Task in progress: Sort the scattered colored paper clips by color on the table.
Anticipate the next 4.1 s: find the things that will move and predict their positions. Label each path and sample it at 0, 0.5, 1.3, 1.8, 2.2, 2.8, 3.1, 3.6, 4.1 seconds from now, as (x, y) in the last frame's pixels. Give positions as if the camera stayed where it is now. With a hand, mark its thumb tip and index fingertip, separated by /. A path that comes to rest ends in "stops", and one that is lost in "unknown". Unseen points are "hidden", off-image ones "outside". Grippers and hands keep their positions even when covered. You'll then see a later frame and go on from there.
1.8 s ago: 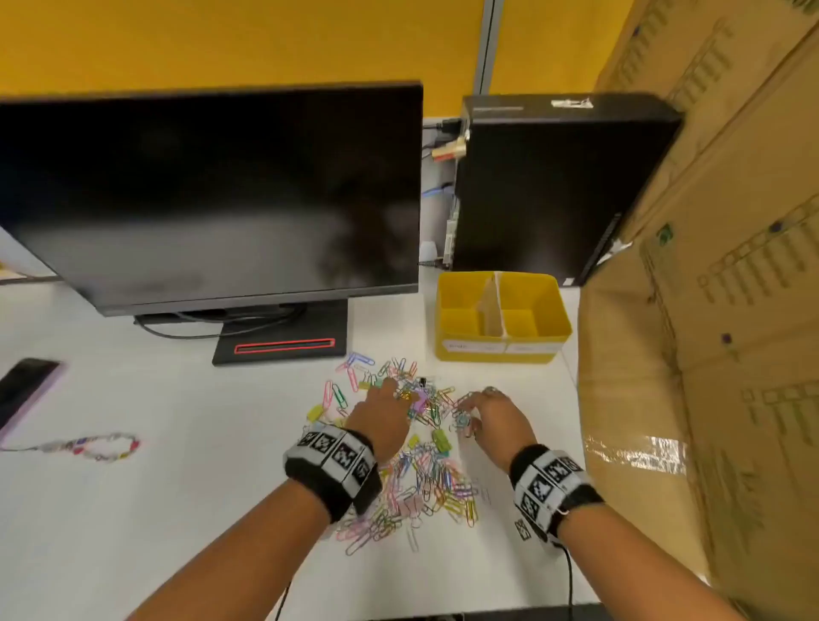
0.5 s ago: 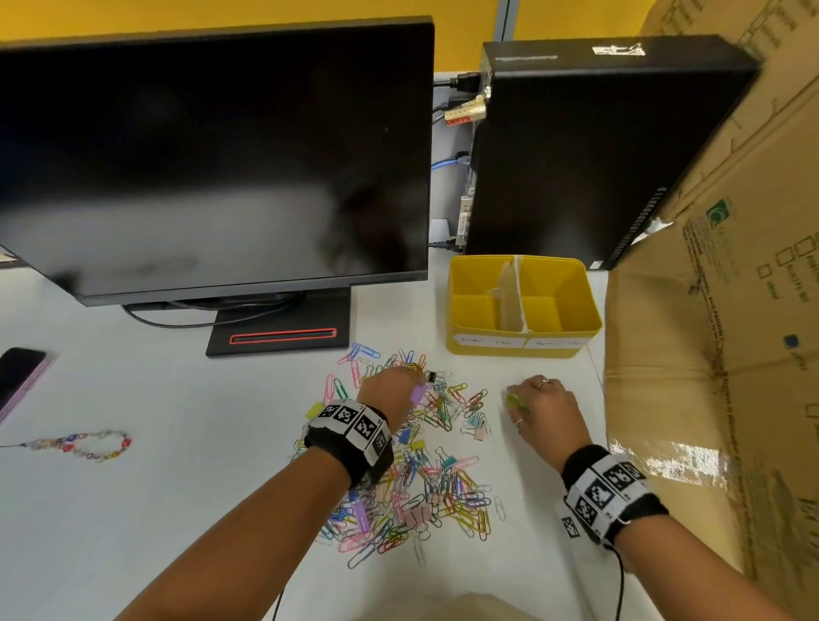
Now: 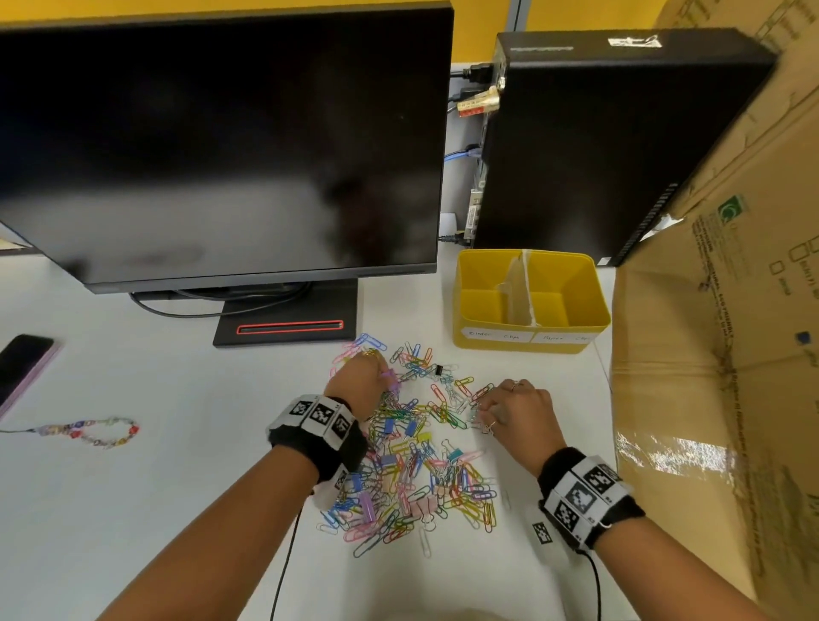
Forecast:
large pink binder clip: (424, 505) (424, 505) (424, 505) (424, 505) (424, 505) (428, 494) (473, 464) (536, 423) (536, 423)
purple binder clip: (390, 379) (368, 383) (332, 390) stops
left hand: (390, 376)/(387, 379) (362, 407)/(364, 395) (351, 431)/(352, 429) (382, 519)/(385, 477) (372, 489)/(381, 464) (379, 467)/(376, 455) (382, 463)/(376, 453) (373, 451)/(383, 445) (317, 443)/(323, 432)
right hand: (486, 410)/(481, 410) (488, 422)/(476, 417) (472, 439)/(459, 446) (459, 450)/(435, 438) (469, 442)/(461, 424) (428, 495)/(427, 499) (519, 442)/(514, 438) (436, 483)/(440, 482) (495, 439)/(487, 432)

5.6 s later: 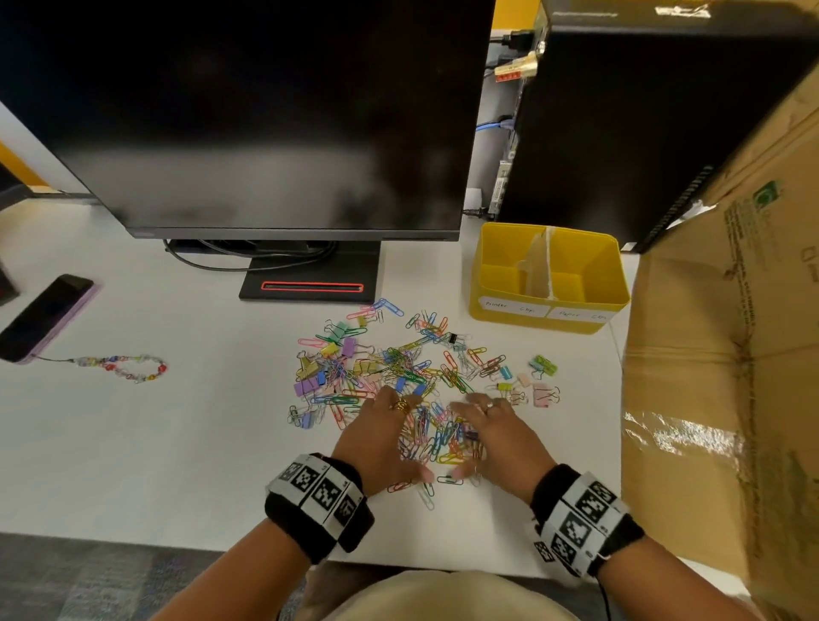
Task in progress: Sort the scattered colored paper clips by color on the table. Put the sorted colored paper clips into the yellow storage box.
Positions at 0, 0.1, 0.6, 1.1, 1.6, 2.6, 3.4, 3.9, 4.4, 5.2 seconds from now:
bunch of colored paper clips: (438, 438) (438, 443) (471, 439) (451, 452) (451, 452) (451, 452) (451, 452) (450, 455) (443, 440) (591, 254)
left hand: (433, 472)/(418, 398) (434, 502)/(425, 413) (442, 429)/(452, 413) (496, 320)/(499, 325) (578, 256)/(580, 236) (392, 397)/(400, 391) (367, 463)/(358, 453) (432, 447)/(430, 409) (422, 441)/(424, 418) (588, 236)/(572, 243)
right hand: (454, 465)/(451, 402) (460, 476)/(452, 419) (502, 461)/(491, 440) (573, 314)/(569, 315) (599, 277)/(599, 265) (482, 387)/(461, 388) (496, 447)/(484, 437) (457, 496)/(466, 424) (484, 436)/(464, 420) (603, 262)/(604, 258)

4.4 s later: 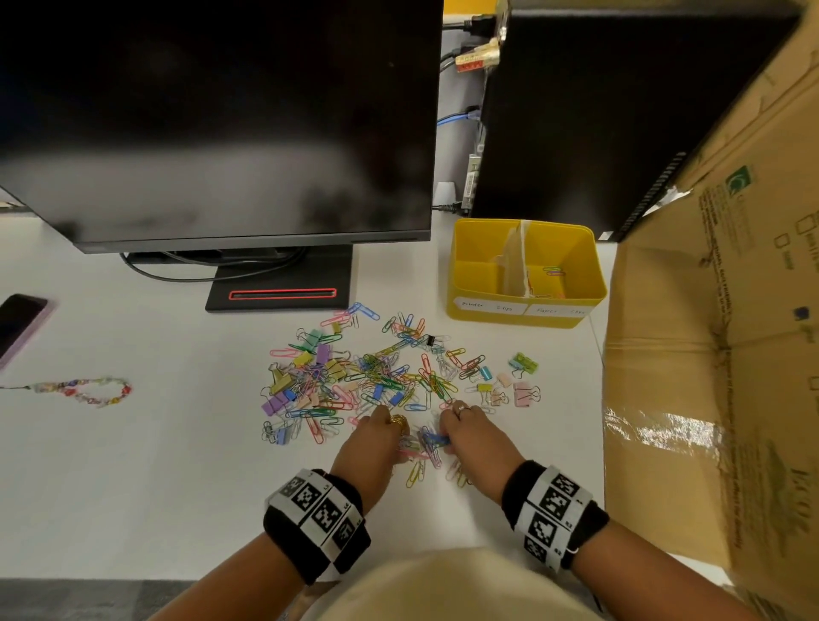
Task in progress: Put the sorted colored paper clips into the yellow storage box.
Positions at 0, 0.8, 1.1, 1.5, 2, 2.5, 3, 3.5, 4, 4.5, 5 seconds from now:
bunch of colored paper clips: (425, 444) (565, 249) (558, 263) (548, 281) stops
left hand: (402, 450)/(404, 425) (560, 232)/(545, 239) (558, 249)/(554, 248) (414, 387)/(409, 373) (381, 389)/(386, 375) (349, 376)/(366, 370) (372, 442)/(377, 429) (381, 462)/(381, 465) (315, 499)/(321, 493) (410, 444)/(406, 415) (412, 416)/(419, 404)
right hand: (465, 440)/(445, 425) (578, 257)/(578, 252) (570, 274)/(562, 268) (495, 368)/(479, 367) (522, 368)/(503, 349) (445, 421)/(422, 401) (501, 409)/(472, 387) (488, 405)/(477, 397) (497, 387)/(487, 373) (465, 453)/(456, 402) (493, 422)/(475, 417)

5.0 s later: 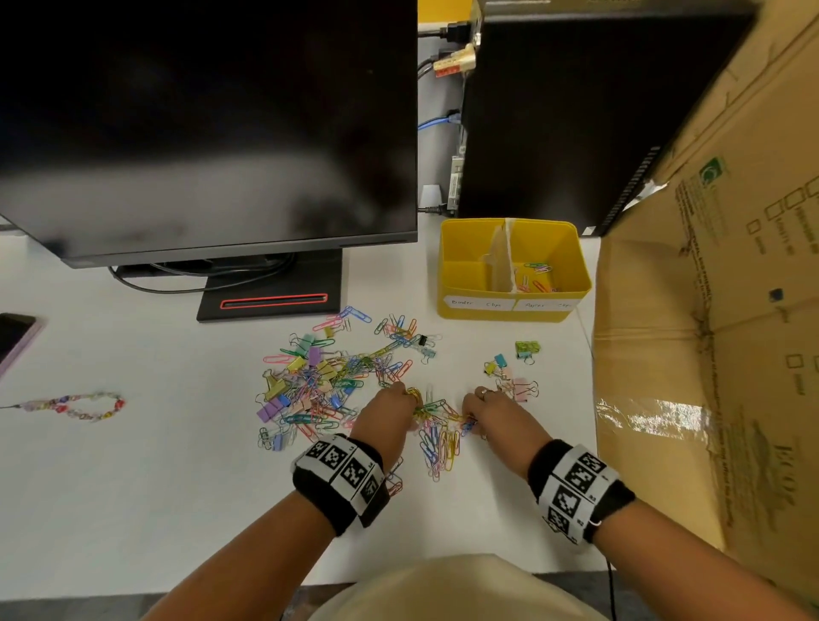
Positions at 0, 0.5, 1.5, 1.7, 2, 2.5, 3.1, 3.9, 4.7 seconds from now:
small black binder clip: (422, 339) (422, 339) (422, 339) (422, 339) (422, 339) (425, 343) (447, 345) (476, 348) (476, 348)
left hand: (407, 416)/(414, 403) (465, 311)/(470, 316) (371, 350)/(392, 318) (367, 364)/(390, 329) (367, 385)/(391, 342) (371, 381)/(392, 341) (354, 382)/(351, 381) (339, 337)/(339, 315) (354, 341)/(349, 307)
right hand: (488, 417)/(470, 414) (545, 289)/(550, 288) (441, 344)/(412, 333) (441, 351)/(429, 352) (473, 356)/(455, 354) (436, 336)/(426, 334) (432, 363)/(395, 343) (419, 371)/(394, 338) (423, 400)/(401, 366)

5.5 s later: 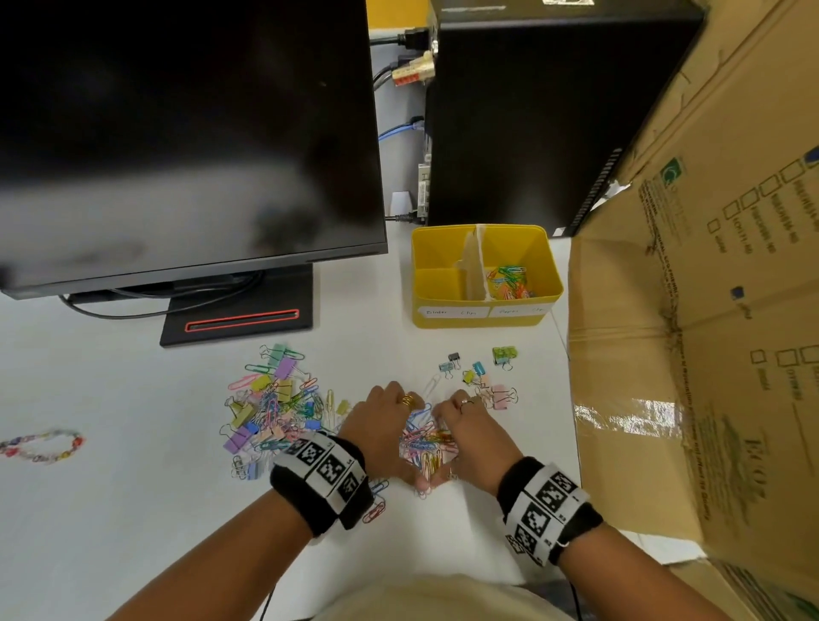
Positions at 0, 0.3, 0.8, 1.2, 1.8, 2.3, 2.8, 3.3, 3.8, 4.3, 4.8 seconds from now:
left hand: (426, 483)/(419, 407) (410, 424)/(419, 409) (488, 288)/(488, 287) (529, 267)/(516, 269) (418, 400)/(438, 384) (407, 403)/(426, 383) (379, 498)/(380, 492) (414, 481)/(411, 417) (414, 411)/(415, 403) (527, 231)/(517, 236) (439, 341)/(436, 337)
right hand: (438, 472)/(436, 416) (477, 441)/(457, 429) (535, 282)/(533, 278) (544, 277)/(537, 256) (525, 400)/(504, 399) (512, 500)/(481, 463) (492, 468)/(466, 459) (426, 467)/(418, 417) (496, 434)/(459, 421) (539, 244)/(533, 245) (504, 425)/(491, 409)

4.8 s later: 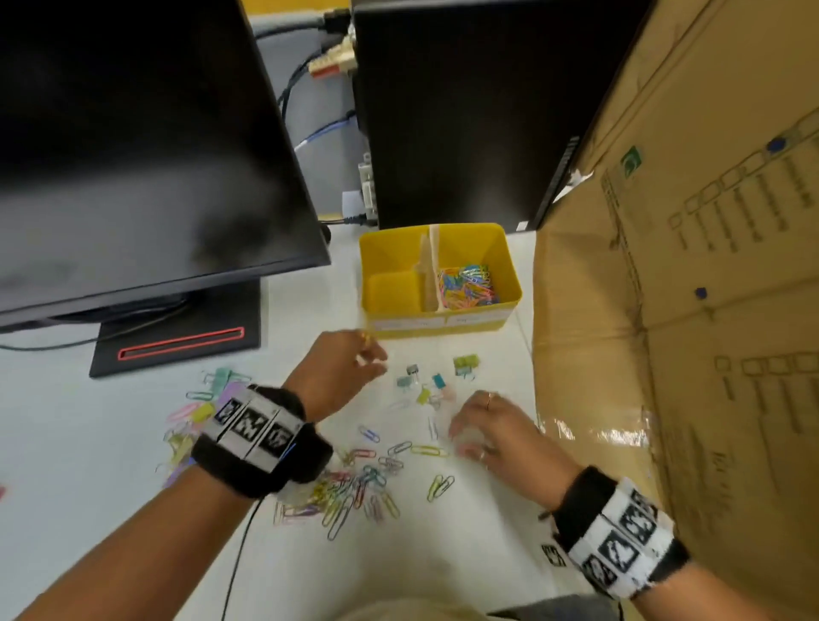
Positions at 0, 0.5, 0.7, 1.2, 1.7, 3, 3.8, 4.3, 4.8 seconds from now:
small yellow binder clip: (275, 459) (275, 459) (275, 459) (275, 459) (275, 459) (275, 459) (326, 406) (344, 395) (344, 395)
left hand: (386, 362)/(384, 356) (346, 476)/(348, 457) (352, 511)/(350, 474) (368, 500)/(367, 434) (350, 456)/(361, 434) (306, 397)/(315, 371) (259, 466)/(255, 452) (230, 486)/(231, 490) (159, 491)/(167, 472)
right hand: (459, 448)/(447, 432) (434, 523)/(425, 465) (435, 482)/(429, 435) (378, 505)/(372, 440) (432, 454)/(411, 448) (361, 410)/(345, 403) (339, 400)/(323, 393) (249, 447)/(254, 434) (254, 451)/(247, 443)

